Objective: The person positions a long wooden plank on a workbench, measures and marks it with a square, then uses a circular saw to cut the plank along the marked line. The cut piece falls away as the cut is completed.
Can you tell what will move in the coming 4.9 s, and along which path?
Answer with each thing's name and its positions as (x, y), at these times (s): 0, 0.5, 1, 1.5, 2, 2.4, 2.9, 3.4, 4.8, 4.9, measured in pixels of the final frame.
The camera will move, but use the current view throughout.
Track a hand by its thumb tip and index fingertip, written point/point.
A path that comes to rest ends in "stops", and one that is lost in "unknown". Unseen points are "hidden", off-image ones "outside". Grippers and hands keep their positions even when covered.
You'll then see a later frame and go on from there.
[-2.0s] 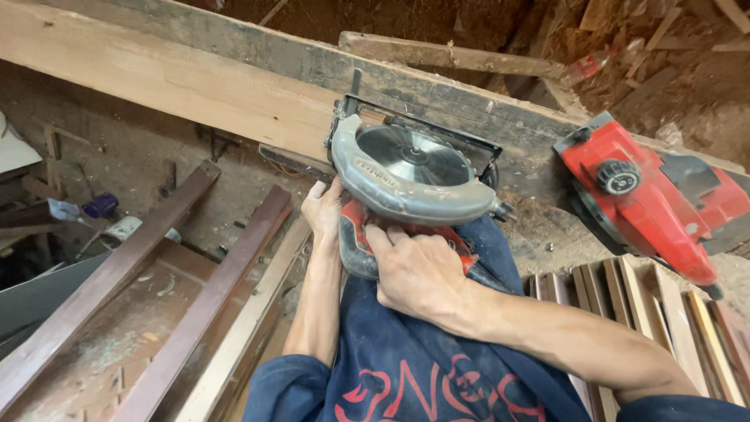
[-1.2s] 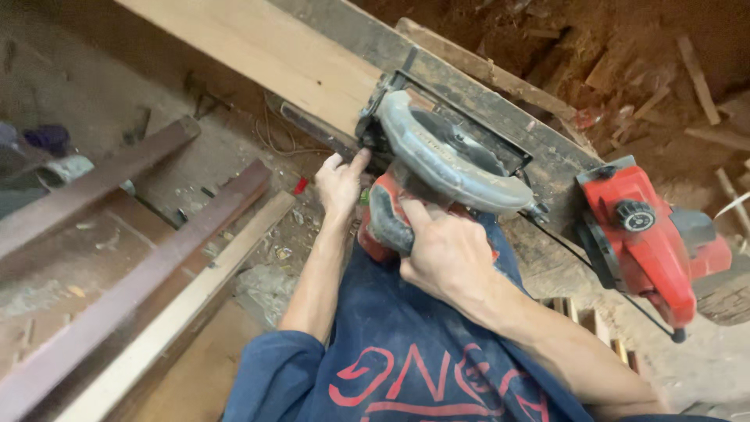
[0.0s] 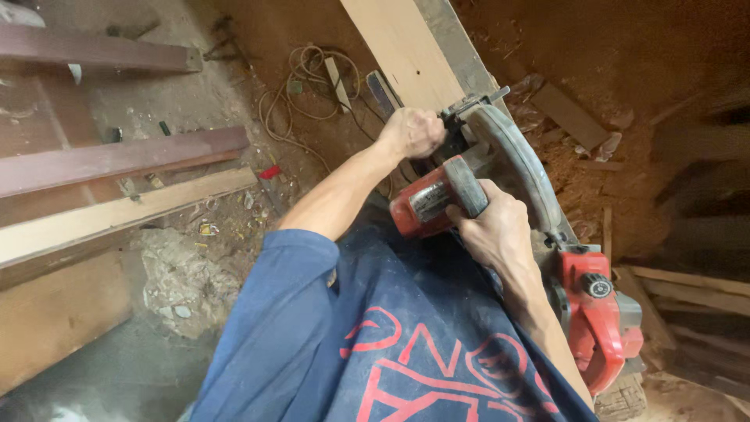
red and grey circular saw: (475, 173) (480, 178) (475, 202) (474, 205) (470, 199) (476, 200) (474, 181) (470, 182) (458, 204) (460, 202)
left hand: (438, 138)/(430, 135) (420, 137)/(389, 130) (428, 160)/(414, 146) (437, 155)/(419, 160) (432, 153)/(420, 156) (427, 155)/(407, 137) (438, 144)/(432, 141) (434, 137)/(432, 162) (406, 158)/(399, 164) (405, 155)/(401, 162)
right hand: (450, 211)/(463, 187) (453, 210)/(469, 182) (466, 236)/(474, 198) (463, 240)/(471, 206) (459, 234)/(466, 203) (459, 234)/(467, 198) (453, 219)/(467, 189) (453, 220)/(467, 192) (459, 232)/(469, 212) (458, 229)/(467, 209)

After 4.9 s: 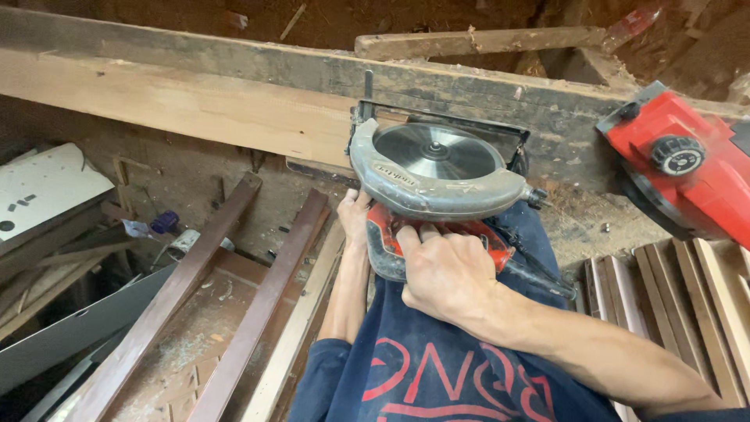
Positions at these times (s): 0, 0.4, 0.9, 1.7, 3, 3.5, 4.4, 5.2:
red and grey circular saw: (434, 197) (426, 194) (418, 192) (403, 180) (381, 180) (384, 178) (453, 193) (467, 195)
left hand: (369, 184)/(373, 189) (362, 181)/(366, 189) (356, 177)/(359, 189) (346, 170)/(352, 181) (358, 155)/(359, 155) (350, 160)/(352, 157) (401, 176)/(395, 179) (390, 182)/(386, 171)
right hand: (419, 270)/(414, 243) (405, 271)/(402, 240) (395, 268)/(392, 242) (375, 262)/(369, 231) (367, 252)/(358, 227) (374, 249)/(375, 225) (434, 279)/(426, 244) (456, 283)/(438, 240)

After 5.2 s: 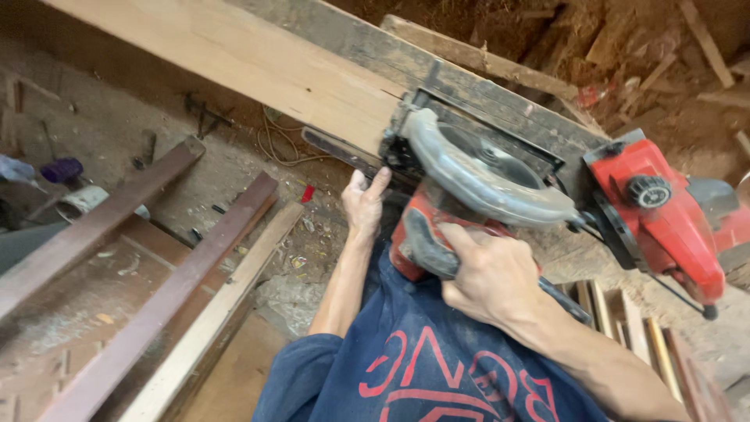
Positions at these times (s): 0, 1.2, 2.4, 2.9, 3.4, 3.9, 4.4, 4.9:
red and grey circular saw: (469, 193) (457, 189) (448, 189) (437, 186) (442, 185) (441, 181) (440, 178) (433, 171)
left hand: (387, 168)/(381, 158) (387, 157)/(369, 153) (371, 165)/(377, 160) (355, 161)/(366, 159) (364, 159)/(370, 152) (373, 157)/(373, 149) (373, 154)/(379, 163) (384, 155)/(340, 150)
right hand: (452, 273)/(443, 227) (437, 262)/(429, 222) (432, 264)/(425, 218) (423, 259)/(415, 213) (423, 259)/(416, 214) (423, 257)/(416, 216) (423, 254)/(414, 214) (411, 244)/(412, 205)

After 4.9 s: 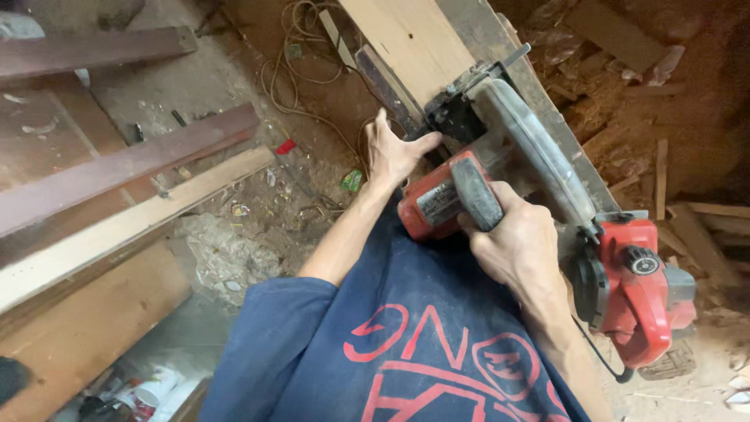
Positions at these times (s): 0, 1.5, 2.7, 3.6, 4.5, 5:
red and grey circular saw: (492, 166) (482, 181) (505, 161) (458, 152) (451, 148) (445, 144)
left hand: (438, 135)/(392, 111) (429, 116)/(416, 133) (454, 195)/(436, 193) (423, 187)/(408, 185) (413, 183)/(400, 179) (398, 155)/(395, 156)
right hand: (463, 219)/(477, 185) (467, 231)/(476, 197) (484, 216)/(492, 200) (472, 205)/(483, 170) (455, 203)/(463, 169) (420, 191)/(431, 176)

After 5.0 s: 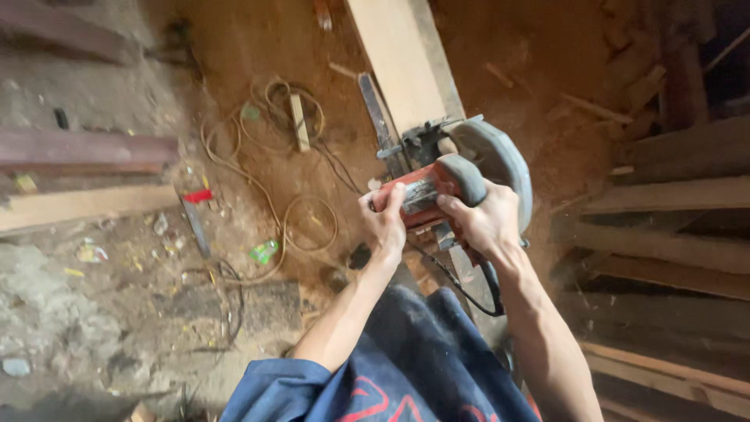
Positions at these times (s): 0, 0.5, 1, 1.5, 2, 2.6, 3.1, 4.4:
red and grey circular saw: (451, 178) (443, 150) (437, 126) (431, 122) (431, 101) (424, 74) (413, 49) (392, 1)
left hand: (397, 186)/(382, 192) (379, 148)/(371, 157) (359, 123)/(359, 136) (344, 106)/(365, 110) (339, 86)/(356, 90) (331, 65)/(362, 69) (324, 45)/(341, 65) outside
right hand: (443, 198)/(448, 192) (432, 158)/(438, 155) (422, 125)/(433, 121) (424, 104)/(435, 100) (423, 91)/(423, 86) (412, 58)/(417, 60) (388, 28)/(410, 32) outside

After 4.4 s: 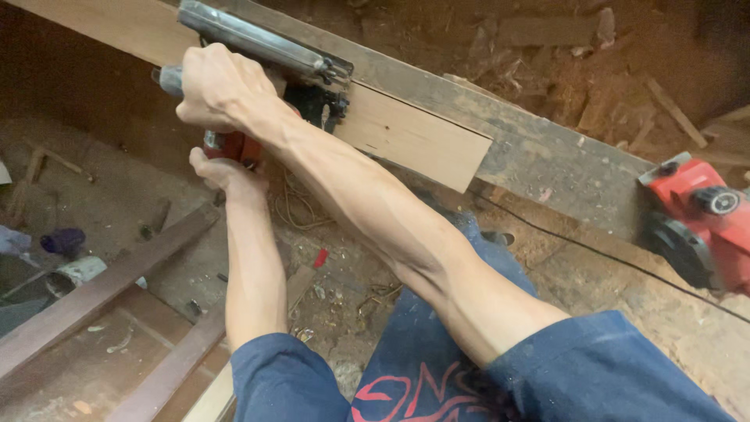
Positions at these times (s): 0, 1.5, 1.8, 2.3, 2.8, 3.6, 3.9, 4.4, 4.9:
red and grey circular saw: (258, 80) (194, 53) (175, 48) (160, 42) (129, 30) (76, 14) (77, 4) outside outside
left hand: (193, 149)/(222, 126) (181, 110)/(203, 113) (147, 123)/(172, 111) (105, 108)/(141, 96) (78, 82)/(117, 70) (60, 86)/(91, 79) (80, 75)/(109, 68) (82, 55)/(104, 64) (42, 44)/(73, 51)
right hand: (204, 103)/(209, 91) (119, 84)/(143, 66) (116, 74)/(137, 64) (77, 61)/(90, 55) (47, 49)/(55, 43) outside/(15, 7) outside outside outside

